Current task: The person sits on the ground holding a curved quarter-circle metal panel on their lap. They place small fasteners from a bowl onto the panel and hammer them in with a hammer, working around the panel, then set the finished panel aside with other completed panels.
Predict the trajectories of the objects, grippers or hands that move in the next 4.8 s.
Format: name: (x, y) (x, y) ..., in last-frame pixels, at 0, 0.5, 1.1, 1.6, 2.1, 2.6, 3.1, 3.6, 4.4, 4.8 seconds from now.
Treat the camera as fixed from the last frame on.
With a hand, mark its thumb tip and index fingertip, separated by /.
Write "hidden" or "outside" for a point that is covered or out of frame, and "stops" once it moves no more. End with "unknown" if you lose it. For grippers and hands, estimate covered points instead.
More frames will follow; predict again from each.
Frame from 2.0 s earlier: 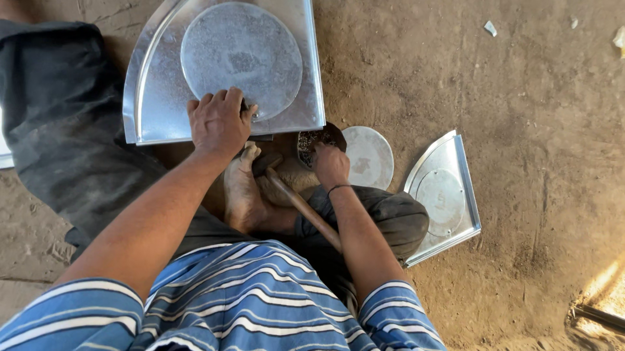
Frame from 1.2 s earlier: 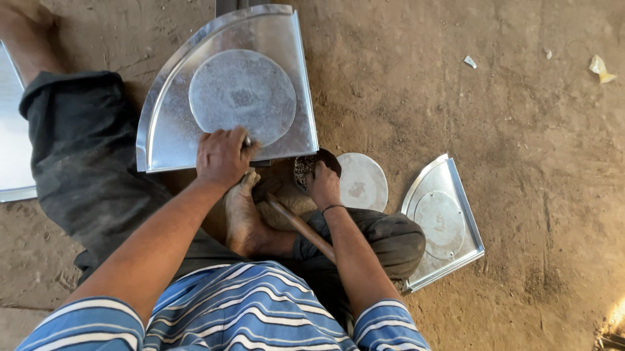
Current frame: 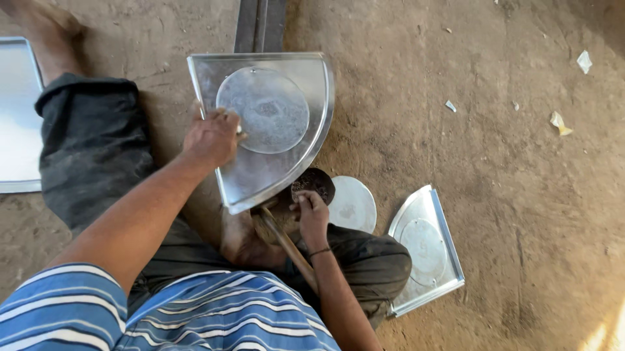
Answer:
quarter-circle metal panel with round disc: (262, 119) (259, 109) (258, 102) (260, 105) (256, 123) (257, 120) (260, 125) (261, 121) stops
wooden-handled hammer: (286, 244) (286, 244) (286, 244) (286, 244) (286, 244) (286, 244) (294, 234) (276, 192) (303, 209) (511, 245)
small dark metal punch: (237, 130) (247, 184) (255, 150) (264, 170) (251, 204) (248, 203) (254, 142) (259, 141) (252, 127) (266, 141)
left hand: (245, 142)/(239, 126) (244, 187)/(252, 163) (238, 163)/(251, 150) (249, 176)/(257, 161) (238, 210)/(254, 184) (244, 206)/(251, 185) (256, 158)/(266, 138) (257, 152)/(266, 137) (264, 133)/(265, 131) (271, 150)/(271, 140)
right hand: (302, 190)/(297, 188) (313, 198)/(309, 193) (266, 159)/(266, 151) (283, 166)/(280, 159) (279, 184)/(276, 179) (274, 197)/(275, 200) (308, 258)/(310, 252) (286, 212)/(295, 186) (295, 231)/(298, 231) (474, 243)/(456, 251)

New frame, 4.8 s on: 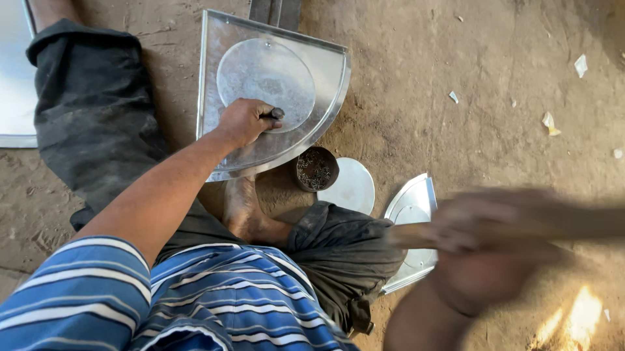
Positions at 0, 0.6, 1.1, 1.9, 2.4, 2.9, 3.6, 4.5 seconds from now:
wooden-handled hammer: (547, 226) (283, 200) (401, 154) (526, 237) (510, 191) (427, 112) (312, 161) (341, 137)
small dark metal punch: (273, 115) (268, 116) (246, 105) stops
left hand: (278, 124)/(278, 114) (270, 120)/(270, 112) (254, 125)/(242, 104) stops
right hand: (487, 227)/(467, 234) (293, 219)/(293, 233) (387, 211)/(358, 210) (472, 233)/(434, 219) (453, 205)/(424, 204) (381, 172)/(367, 184) (302, 189)/(299, 200) (326, 168)/(320, 183)

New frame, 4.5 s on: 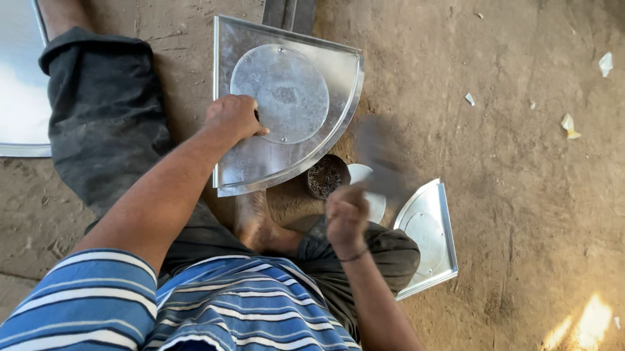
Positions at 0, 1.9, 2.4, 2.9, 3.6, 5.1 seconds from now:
wooden-handled hammer: (361, 190) (315, 193) (548, 268) (353, 198) (332, 157) (368, 168)
small dark metal punch: (257, 115) (285, 132) (297, 114) (269, 107) (273, 104) (291, 129)
left hand: (267, 137)/(251, 114) (290, 140)/(291, 130) (312, 115)/(295, 121) (272, 121)/(275, 95) (272, 116)/(277, 94) (300, 141)/(295, 131)
right hand: (337, 184)/(331, 197) (308, 203)/(305, 214) (457, 272)/(417, 240) (331, 204)/(325, 199) (329, 180)/(329, 187) (345, 191)/(342, 195)

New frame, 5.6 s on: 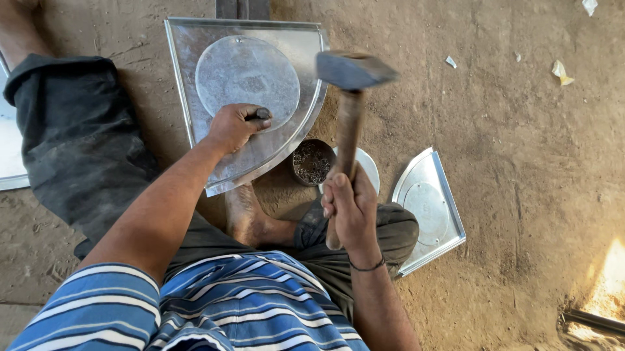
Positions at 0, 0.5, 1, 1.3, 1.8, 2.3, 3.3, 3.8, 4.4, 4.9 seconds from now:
wooden-handled hammer: (347, 141) (338, 153) (326, 166) (289, 165) (312, 210) (296, 240) (319, 174) (290, 168) (313, 224) (295, 236)
small dark metal punch: (260, 115) (256, 113) (235, 97) (233, 93) (253, 105) (259, 115) (265, 103) (265, 103) (259, 103) (235, 134)
left hand: (271, 123)/(268, 113) (269, 122)/(270, 112) (255, 95)/(254, 96) (249, 88)/(251, 91) (268, 124)/(253, 106) (268, 133)/(254, 115) (265, 122)/(251, 106) (263, 123)/(250, 104) (270, 133)/(255, 105) (245, 144)/(230, 132)
right hand: (339, 176)/(330, 181) (330, 177)/(320, 187) (315, 185)/(308, 194) (287, 181)/(292, 193) (306, 222)/(309, 234) (296, 215)/(304, 218) (320, 183)/(306, 178) (286, 164)/(284, 180) (303, 226)/(305, 230) (295, 211)/(296, 207)

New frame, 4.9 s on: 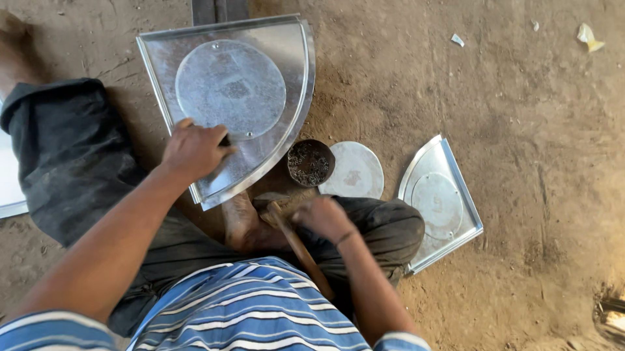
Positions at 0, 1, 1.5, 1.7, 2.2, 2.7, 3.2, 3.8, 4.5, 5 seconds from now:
quarter-circle metal panel with round disc: (232, 98) (240, 99) (223, 110) (220, 118) (223, 98) (234, 82) (249, 84) (237, 80) (223, 84) (233, 94)
wooden-handled hammer: (293, 242) (293, 242) (293, 242) (293, 242) (289, 240) (286, 227) (300, 240) (287, 274) (293, 244) (287, 233)
small dark metal punch: (225, 141) (225, 177) (226, 194) (222, 199) (240, 158) (247, 142) (243, 138) (239, 139) (243, 156) (172, 130)
left hand: (236, 150)/(221, 139) (258, 178)/(251, 168) (238, 203)/(230, 192) (235, 206)/(229, 193) (258, 163)/(241, 143) (261, 145)/(244, 134) (261, 139)/(237, 139) (256, 137)/(235, 129) (248, 157)/(235, 151) (175, 132)/(173, 119)
right hand: (294, 214)/(296, 209) (314, 161)/(310, 155) (334, 169)/(335, 174) (314, 184)/(314, 187) (279, 205)/(279, 196) (281, 230)/(291, 221) (301, 222)/(293, 225) (288, 272)/(282, 274) (284, 244)/(292, 244) (291, 252)/(296, 253)

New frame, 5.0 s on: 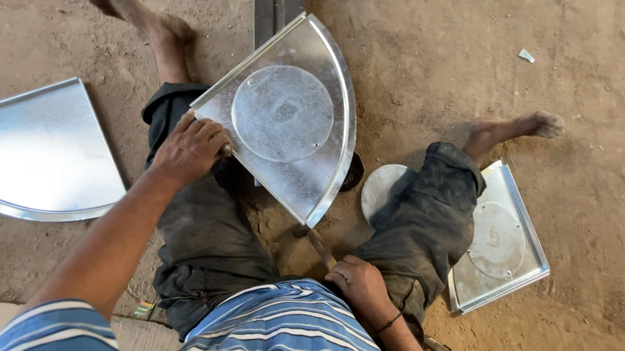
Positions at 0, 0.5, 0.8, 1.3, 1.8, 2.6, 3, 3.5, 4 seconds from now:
quarter-circle metal panel with round disc: (283, 117) (291, 129) (276, 104) (281, 106) (284, 108) (290, 108) (286, 105) (281, 94) (284, 120)
small dark metal punch: (226, 150) (284, 193) (275, 153) (281, 139) (280, 156) (282, 161) (281, 159) (278, 136) (277, 179)
left hand: (228, 152)/(227, 140) (276, 192)/(273, 186) (279, 158)/(261, 151) (285, 144)/(268, 134) (285, 160)/(271, 150) (288, 167)/(273, 161) (287, 165)/(273, 159) (284, 144)/(266, 133) (272, 179)/(268, 173)
right hand: (329, 277)/(334, 278) (318, 240)/(313, 235) (308, 174)/(303, 170) (300, 165)/(298, 154) (335, 172)/(335, 170) (340, 160)/(337, 150) (348, 168)/(346, 167) (291, 152)/(284, 139) (323, 172)/(322, 171)

